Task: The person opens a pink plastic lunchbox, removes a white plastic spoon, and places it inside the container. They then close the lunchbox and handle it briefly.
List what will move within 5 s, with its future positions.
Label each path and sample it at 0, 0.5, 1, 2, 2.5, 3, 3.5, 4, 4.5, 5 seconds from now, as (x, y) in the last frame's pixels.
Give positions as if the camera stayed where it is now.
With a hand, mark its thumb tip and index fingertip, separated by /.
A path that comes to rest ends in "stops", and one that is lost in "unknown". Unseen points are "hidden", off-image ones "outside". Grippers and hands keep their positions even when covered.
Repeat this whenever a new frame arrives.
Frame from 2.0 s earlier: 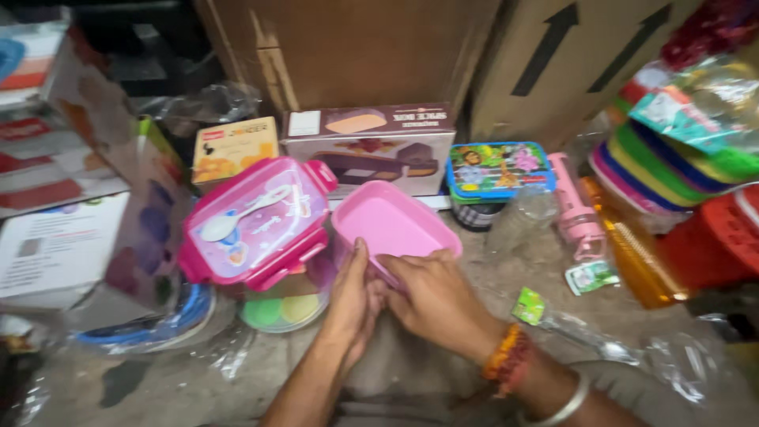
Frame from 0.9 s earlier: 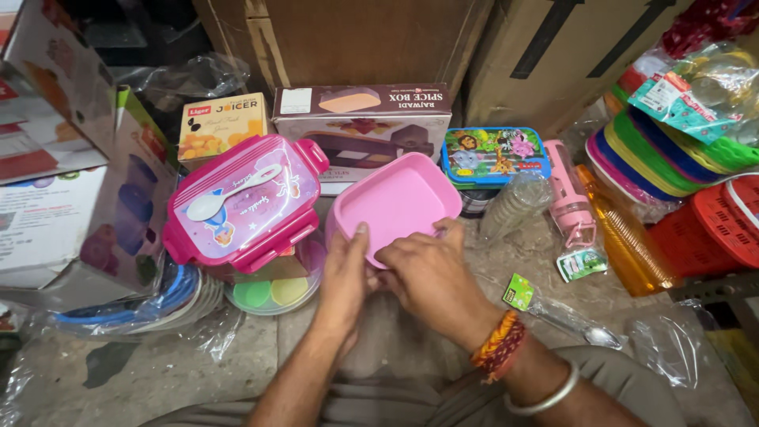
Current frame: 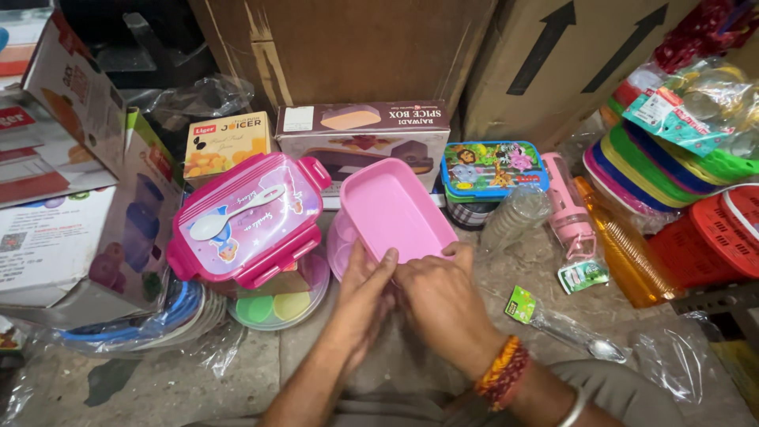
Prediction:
light pink lunchbox base: (397, 213) (404, 211) (392, 230) (384, 212) (390, 236) (394, 233) (412, 253) (396, 243) (394, 254) (412, 237)
left hand: (382, 249)/(379, 227) (378, 247)/(370, 224) (353, 238)/(354, 227) (373, 241)/(367, 219) (366, 237)/(349, 212) (346, 236)/(358, 226) (368, 248)/(382, 239) (336, 238)/(353, 233) (328, 235)/(352, 231) (370, 243)/(384, 250)
right hand: (405, 291)/(403, 286) (416, 285)/(408, 281) (428, 264)/(413, 261) (389, 285)/(387, 278) (424, 302)/(418, 295) (417, 289)/(405, 279) (404, 344)/(412, 242) (394, 309)/(373, 297) (439, 271)/(432, 259) (430, 221)/(432, 194)

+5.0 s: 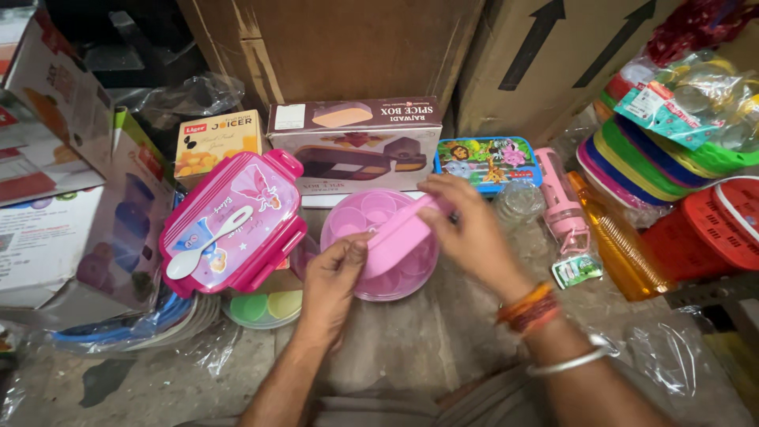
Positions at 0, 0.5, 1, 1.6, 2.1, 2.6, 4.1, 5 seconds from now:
light pink lunchbox base: (400, 236) (386, 238) (391, 241) (398, 237) (387, 242) (379, 244) (379, 234) (371, 239)
white plastic spoon: (208, 243) (208, 243) (208, 243) (208, 243) (208, 243) (208, 243) (208, 243) (250, 192)
left hand: (358, 243)/(373, 249) (329, 240)/(364, 231) (336, 235)/(375, 227) (335, 242)/(370, 233) (318, 236)/(357, 227) (318, 235)/(353, 219) (372, 257)/(360, 231) (247, 215)/(240, 209)
right hand: (417, 220)/(419, 192) (400, 228)/(415, 181) (409, 224)/(432, 182) (344, 317)/(346, 243) (356, 306)/(380, 230) (385, 251)/(415, 201) (423, 230)/(430, 209) (387, 266)/(388, 251)

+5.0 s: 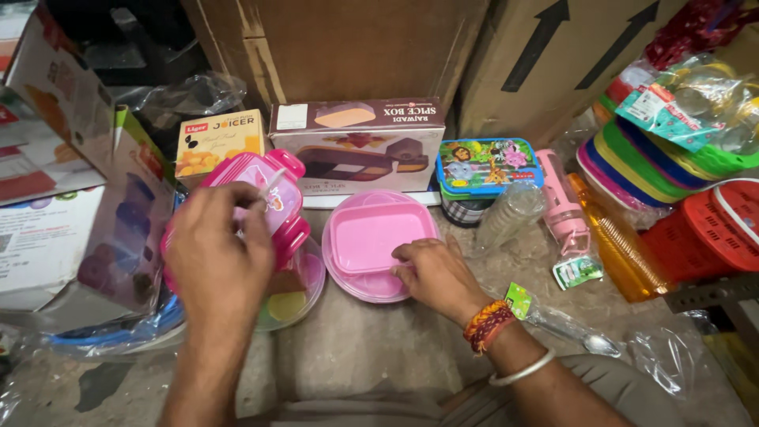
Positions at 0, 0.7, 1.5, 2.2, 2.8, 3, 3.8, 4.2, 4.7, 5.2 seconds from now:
pink princess lunchbox lid: (249, 208) (249, 208) (260, 208) (410, 231) (406, 231) (405, 232) (398, 247) stops
white plastic spoon: (266, 190) (413, 235) (391, 258) hidden hidden hidden hidden hidden hidden hidden
left hand: (262, 213)/(255, 206) (307, 220)/(283, 208) (313, 253)/(225, 178) (414, 297)/(404, 186) (364, 244)/(332, 232) (358, 248)/(328, 232) (356, 268)/(336, 249) (357, 269)/(335, 246) (359, 272)/(339, 254) (357, 269)/(339, 256)
right hand: (397, 268)/(397, 252) (431, 238)/(428, 221) (416, 257)/(414, 245) (452, 213)/(433, 198) (453, 213)/(445, 206) (448, 215)/(445, 212) (433, 229)/(458, 217) (433, 232)/(459, 221) stops

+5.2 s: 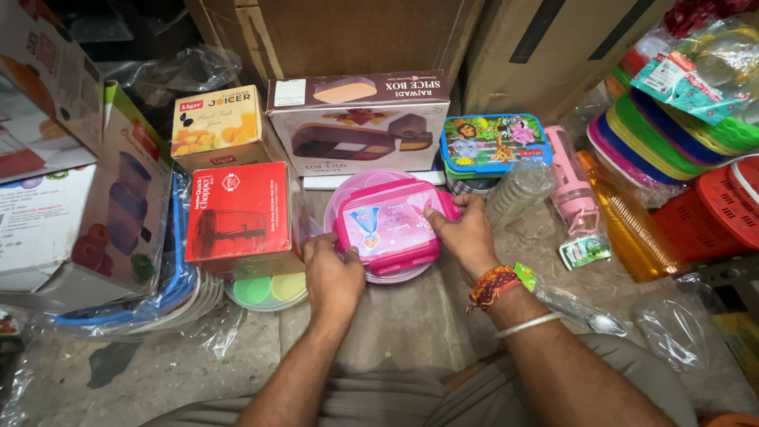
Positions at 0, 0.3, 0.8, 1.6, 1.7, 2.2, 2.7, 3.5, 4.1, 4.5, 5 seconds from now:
pink princess lunchbox lid: (393, 224) (390, 225) (392, 224) (390, 218) (389, 224) (387, 225) (390, 225) (395, 207) (395, 175) (402, 146) (409, 162)
left hand: (351, 248)/(333, 234) (351, 248)/(333, 234) (349, 246)/(334, 222) (388, 258)/(340, 214) (383, 257)/(337, 222) (381, 252)/(343, 226) (384, 252)/(345, 223) (366, 221)/(336, 191) (359, 209)/(323, 168) (356, 212)/(332, 183) (371, 216)/(344, 174)
right hand: (429, 210)/(456, 201) (426, 212)/(445, 206) (427, 212)/(437, 212) (414, 220)/(433, 190) (417, 218)/(436, 192) (416, 220)/(427, 213) (417, 222)/(426, 217) (437, 194)/(429, 171) (486, 163)/(451, 162) (488, 159)/(452, 187) (431, 214)/(448, 148)

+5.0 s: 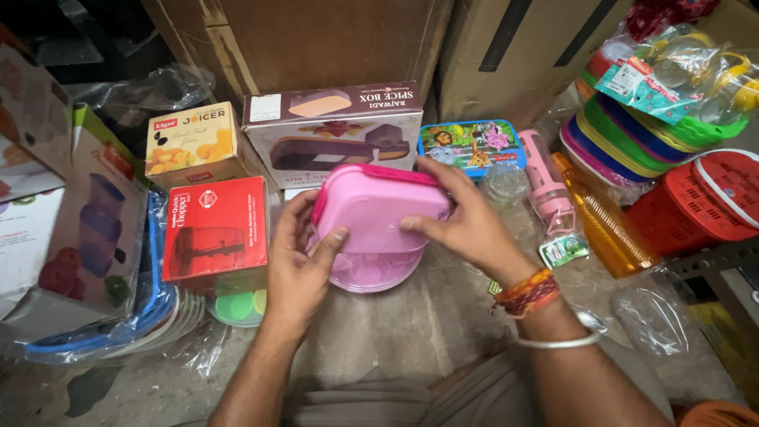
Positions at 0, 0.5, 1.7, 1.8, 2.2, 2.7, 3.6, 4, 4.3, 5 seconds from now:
light pink lunchbox base: (379, 212) (387, 208) (366, 215) (367, 215) (360, 219) (374, 206) (366, 214) (369, 251) hidden hidden
pink princess lunchbox lid: (382, 174) (385, 184) (365, 194) (366, 194) (358, 200) (375, 181) (365, 193) (364, 204) (366, 219) (359, 233)
left hand: (348, 229)/(319, 189) (367, 245)/(314, 188) (311, 238)/(293, 186) (312, 238)/(293, 185) (324, 241)/(318, 191) (332, 239)/(277, 185) (322, 235)/(292, 188) (292, 236)/(284, 182) (309, 222)/(311, 196) (298, 216)/(320, 203)
right hand: (406, 223)/(420, 158) (404, 226)/(415, 168) (398, 226)/(420, 163) (397, 225)/(420, 164) (394, 238)/(398, 173) (389, 230)/(401, 175) (436, 207)/(424, 171) (432, 207)/(412, 164) (420, 213)/(415, 165) (356, 258)/(375, 189)

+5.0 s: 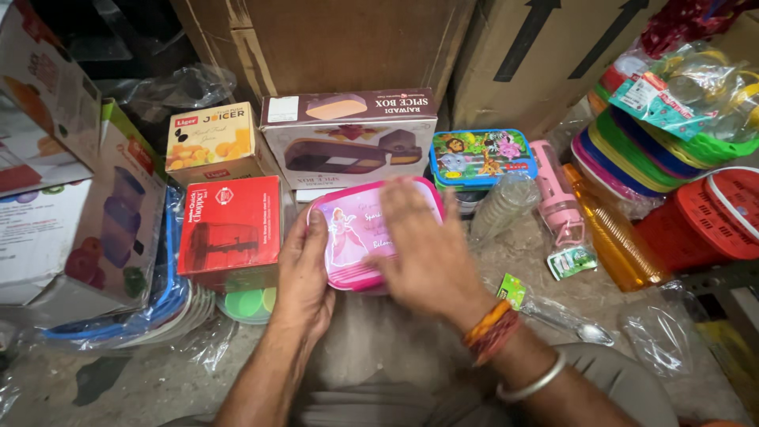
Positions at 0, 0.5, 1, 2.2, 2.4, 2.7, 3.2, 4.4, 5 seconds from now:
pink princess lunchbox lid: (372, 232) (372, 207) (381, 201) (366, 199) (374, 199) (377, 199) (389, 191) (381, 196) (381, 190)
left hand: (315, 213)/(335, 202) (302, 211)/(313, 176) (318, 212)/(327, 192) (340, 228)/(312, 193) (325, 218)/(313, 200) (324, 220)/(317, 194) (346, 231)/(335, 207) (364, 245)/(354, 211) (355, 231)/(356, 207)
right hand: (369, 257)/(391, 191) (442, 192)/(429, 173) (468, 177)/(448, 175) (433, 204)/(421, 183) (443, 194)/(429, 176) (442, 198)/(430, 167) (439, 194)/(414, 180) (417, 212)/(412, 178) (421, 209)/(415, 175)

